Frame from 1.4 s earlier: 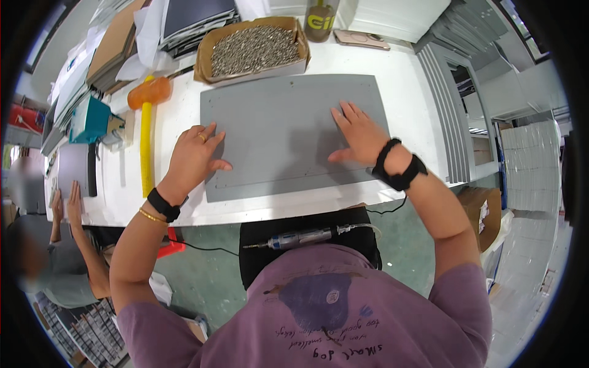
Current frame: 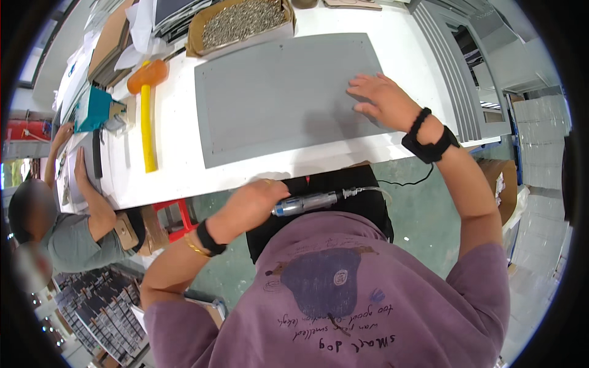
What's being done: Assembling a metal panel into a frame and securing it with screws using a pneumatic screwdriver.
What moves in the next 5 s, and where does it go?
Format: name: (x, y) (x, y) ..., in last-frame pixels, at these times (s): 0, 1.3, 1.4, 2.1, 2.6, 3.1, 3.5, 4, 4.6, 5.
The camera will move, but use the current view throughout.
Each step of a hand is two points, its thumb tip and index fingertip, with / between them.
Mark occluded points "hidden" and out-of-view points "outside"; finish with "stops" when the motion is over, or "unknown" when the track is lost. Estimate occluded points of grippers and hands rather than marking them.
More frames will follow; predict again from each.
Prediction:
blue and silver pneumatic screwdriver: (306, 202) (427, 146) (425, 146) (415, 122) (416, 105) (372, 45) (294, 14) (264, 31) (257, 37) (237, 39)
handful of small metal screws: hidden hidden hidden (221, 37) (215, 27) (218, 63) hidden hidden hidden hidden
left hand: (280, 196)/(281, 190) (201, 54)/(199, 48) (203, 51)/(201, 45) (228, 36)/(227, 38) (213, 18)/(216, 20) (217, 49)/(225, 50) (220, 86)/(233, 90) (212, 99)/(227, 111) (208, 98)/(227, 111) (206, 108)/(208, 92)
right hand: (364, 109)/(355, 89) (429, 153)/(425, 133) (427, 151)/(424, 132) (404, 124)/(407, 105) (408, 103)/(408, 85) (347, 42)/(358, 16) (262, 14)/outside (238, 28)/outside (241, 30)/(239, 2) (219, 43)/(216, 20)

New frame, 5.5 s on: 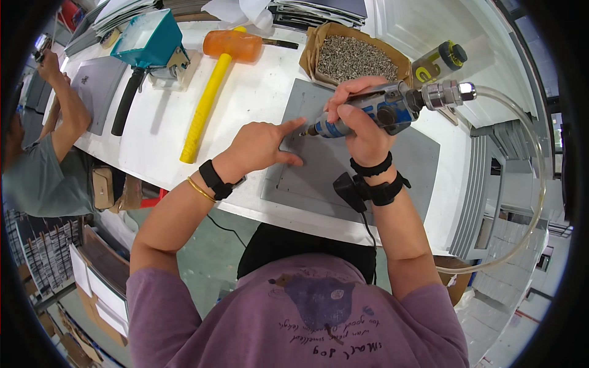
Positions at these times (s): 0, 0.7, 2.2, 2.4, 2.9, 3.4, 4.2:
blue and silver pneumatic screwdriver: (368, 112) (341, 110) (424, 155) (462, 200) (474, 251) (476, 255) (473, 242)
handful of small metal screws: hidden hidden hidden (327, 185) (354, 202) (378, 218) (392, 209)
left hand: (298, 166)/(299, 122) (299, 164)/(296, 127) (306, 154)/(296, 131) (340, 170)/(348, 176) (389, 202)/(393, 198) (397, 203)/(398, 204) (406, 189)/(406, 193)
right hand: (345, 107)/(353, 88) (313, 113)/(319, 89) (407, 152)/(420, 126) (467, 205)/(479, 179) (468, 257)/(480, 242) (473, 262)/(483, 248) (475, 244)/(485, 232)

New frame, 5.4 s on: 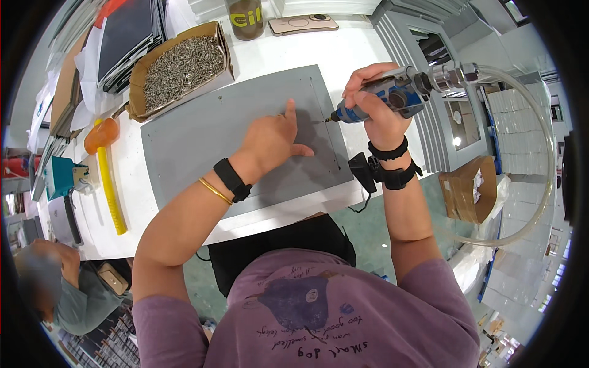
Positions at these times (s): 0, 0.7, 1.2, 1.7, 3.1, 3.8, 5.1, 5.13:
blue and silver pneumatic screwdriver: (382, 98) (365, 88) (357, 82) (362, 87) (145, 158) (135, 117) (118, 107) (119, 106)
handful of small metal screws: hidden hidden hidden (229, 165) hidden (171, 189) hidden hidden
left hand: (310, 155)/(289, 103) (310, 155)/(290, 105) (306, 138)/(289, 106) (230, 144)/(244, 143) (167, 175)/(180, 173) (161, 172)/(177, 167) (170, 179)/(180, 183) (165, 178)/(175, 182)
right hand: (359, 96)/(364, 76) (340, 92)/(337, 75) (333, 88)/(330, 70) (346, 92)/(345, 62) (154, 175)/(137, 132) (132, 120)/(124, 93) (113, 125)/(107, 118) (113, 122)/(107, 114)

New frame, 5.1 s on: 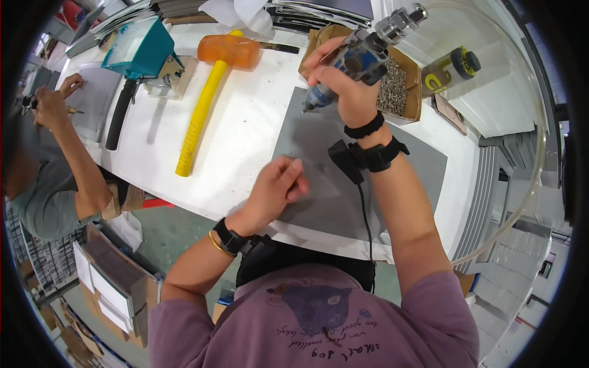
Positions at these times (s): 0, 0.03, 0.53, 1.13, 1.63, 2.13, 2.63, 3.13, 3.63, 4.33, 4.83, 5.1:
blue and silver pneumatic screwdriver: (348, 67) (349, 67) (398, 114) (402, 127) (395, 122) (391, 93) (377, 77) (354, 64) (361, 68) (384, 192) (379, 198) (369, 203)
left hand: (298, 163)/(303, 172) (295, 159)/(300, 169) (277, 126)/(292, 143) (288, 130)/(297, 153) (290, 128)/(299, 152) (287, 167)/(303, 163) (289, 183)/(302, 197) (290, 189)/(301, 194) (283, 185)/(289, 192) (270, 168)/(285, 179) (272, 175)/(288, 191) (267, 178)/(287, 195)
right hand: (319, 73)/(316, 58) (322, 71)/(320, 55) (386, 117)/(395, 77) (402, 129)/(407, 90) (401, 121)/(403, 84) (381, 88)/(387, 63) (363, 70)/(363, 53) (335, 66)/(330, 48) (342, 66)/(339, 50) (384, 211)/(403, 158) (379, 211)/(399, 165) (367, 217)/(387, 171)

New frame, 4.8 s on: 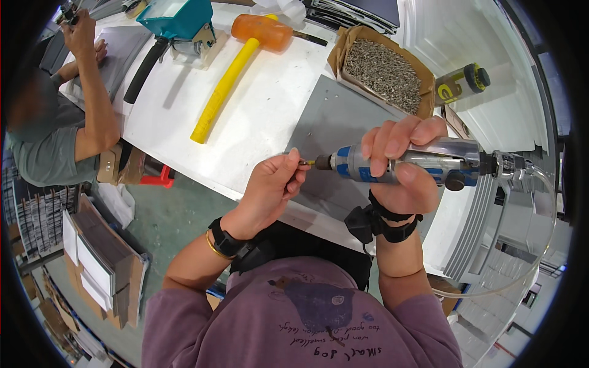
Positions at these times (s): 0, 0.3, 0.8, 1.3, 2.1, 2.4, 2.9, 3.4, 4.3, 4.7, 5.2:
blue and silver pneumatic screwdriver: (407, 164) (397, 169) (364, 189) (347, 184) (336, 172) (330, 173) (326, 164) (354, 146) (387, 227) (382, 221) (381, 215)
handful of small metal screws: hidden (285, 184) hidden hidden hidden hidden hidden hidden hidden hidden (276, 212)
left hand: (292, 150)/(305, 169) (286, 154)/(302, 174) (264, 210)/(287, 183) (276, 216)/(294, 185) (281, 217)/(294, 185) (281, 216)/(295, 186) (282, 215)/(296, 185) (273, 195)/(282, 183) (283, 184)/(295, 189) (281, 183)/(291, 196) (280, 183)/(295, 198)
right hand: (407, 175)/(425, 136) (395, 181)/(414, 142) (340, 194)/(353, 172) (321, 187)/(327, 167) (310, 178)/(313, 156) (299, 179)/(298, 157) (297, 171)/(297, 151) (332, 143)/(336, 123) (379, 236)/(399, 204) (377, 231)/(399, 198) (379, 219)/(395, 188)

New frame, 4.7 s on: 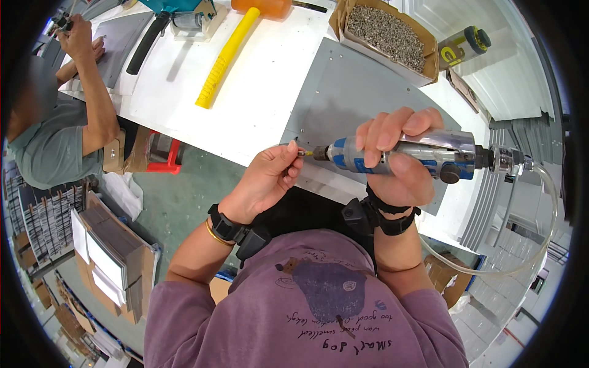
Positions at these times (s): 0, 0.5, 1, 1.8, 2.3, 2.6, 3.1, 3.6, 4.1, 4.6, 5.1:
blue and silver pneumatic screwdriver: (403, 155) (401, 152) (380, 142) (360, 132) (411, 169) (436, 194) (441, 194) (455, 209) (450, 208) (446, 205) (439, 194)
left hand: (291, 142)/(302, 155) (290, 142)/(306, 158) (296, 176)/(310, 173) (293, 176)/(304, 174) (303, 160)/(311, 161) (316, 167)/(327, 173) (332, 166)/(338, 181) (349, 184)/(355, 169) (340, 191)/(364, 164) stops
right hand: (400, 165)/(418, 128) (400, 156)/(412, 122) (354, 142)/(369, 115) (330, 135)/(335, 116) (398, 179)/(418, 147) (433, 208)/(448, 176) (442, 201)/(455, 175) (447, 211)/(462, 194) (434, 202)/(453, 191) (431, 199)/(449, 189) (417, 185)/(431, 173)

